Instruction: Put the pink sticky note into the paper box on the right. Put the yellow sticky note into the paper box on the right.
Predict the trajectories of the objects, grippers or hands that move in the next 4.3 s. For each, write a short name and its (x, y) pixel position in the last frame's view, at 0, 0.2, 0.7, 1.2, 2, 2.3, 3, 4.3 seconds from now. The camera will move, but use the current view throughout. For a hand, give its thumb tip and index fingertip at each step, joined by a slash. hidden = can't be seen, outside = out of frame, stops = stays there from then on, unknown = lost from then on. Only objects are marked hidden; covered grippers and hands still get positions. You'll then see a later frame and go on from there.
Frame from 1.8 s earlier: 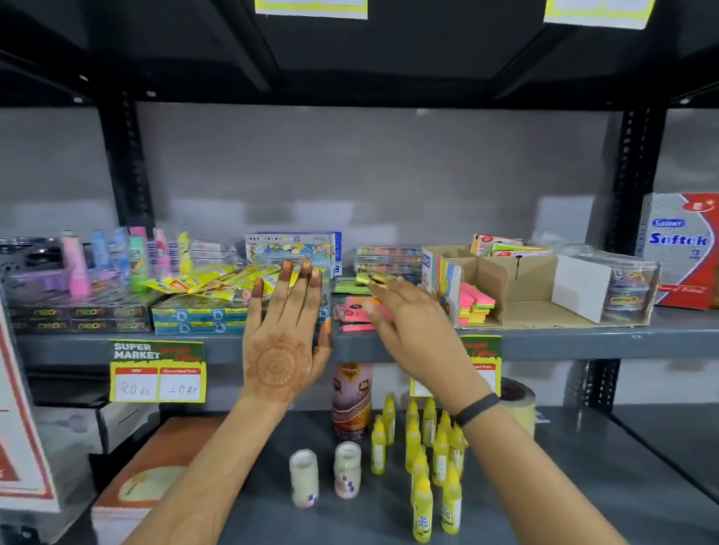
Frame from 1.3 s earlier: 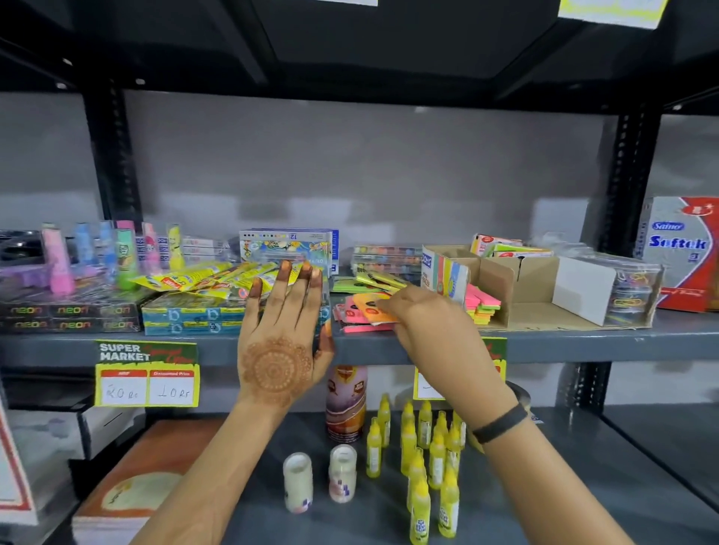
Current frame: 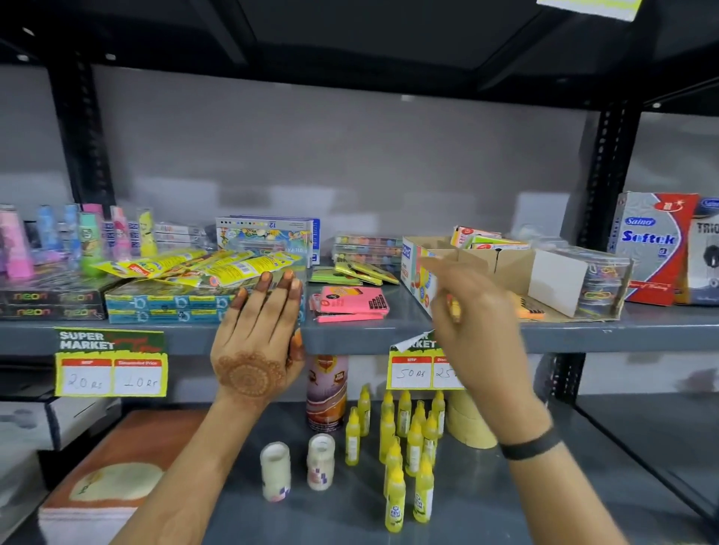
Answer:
pink sticky note pad: (351, 299) (323, 303) (332, 305) (499, 236) (508, 308) stops
pink sticky note pad with yellow label: (349, 317) (349, 317) (349, 317) (349, 317) (349, 317) (333, 308) (407, 224) (507, 302)
yellow sticky note pad: (374, 272) (374, 272) (374, 272) (374, 272) (374, 272) (374, 272) (374, 272) (355, 266)
right hand: (439, 293)/(418, 262) (331, 317)/(331, 293) (367, 326)/(345, 308) (532, 252)/(526, 230) (426, 307)/(407, 274) (348, 338)/(335, 320) (454, 246)/(446, 220) (358, 281)/(357, 270)

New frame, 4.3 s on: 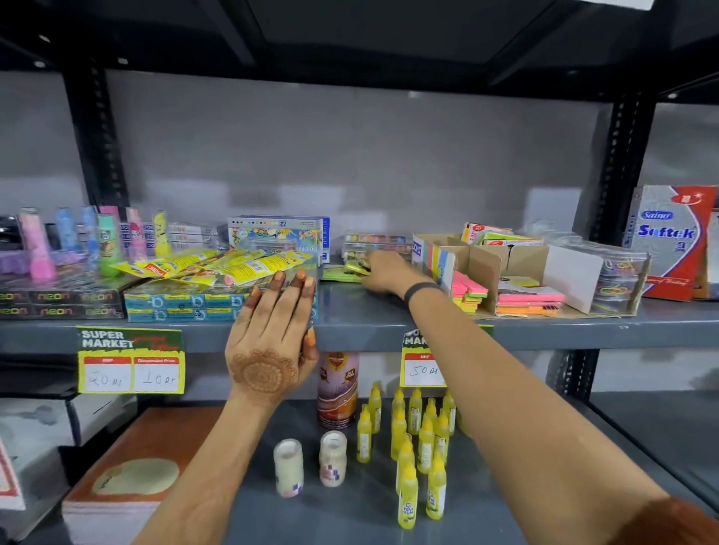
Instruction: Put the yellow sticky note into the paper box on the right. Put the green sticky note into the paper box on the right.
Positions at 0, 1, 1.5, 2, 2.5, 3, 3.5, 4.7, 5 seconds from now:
yellow sticky note pad: (366, 264) (512, 243) (515, 282) (527, 287) stops
second yellow sticky note pad: (355, 270) (355, 270) (355, 270) (350, 269) (350, 229) (518, 275) (551, 284) stops
green sticky note pad: (339, 274) (339, 274) (339, 274) (339, 274) (339, 274) (339, 274) (339, 274) (430, 239) (518, 264)
right hand: (368, 279)/(367, 268) (540, 262)/(520, 249) (522, 281)/(507, 261) (355, 277)/(351, 263) (385, 235)/(363, 218) (539, 288)/(519, 264) (430, 232)/(412, 197) (465, 255)/(442, 230) (521, 276)/(517, 261)

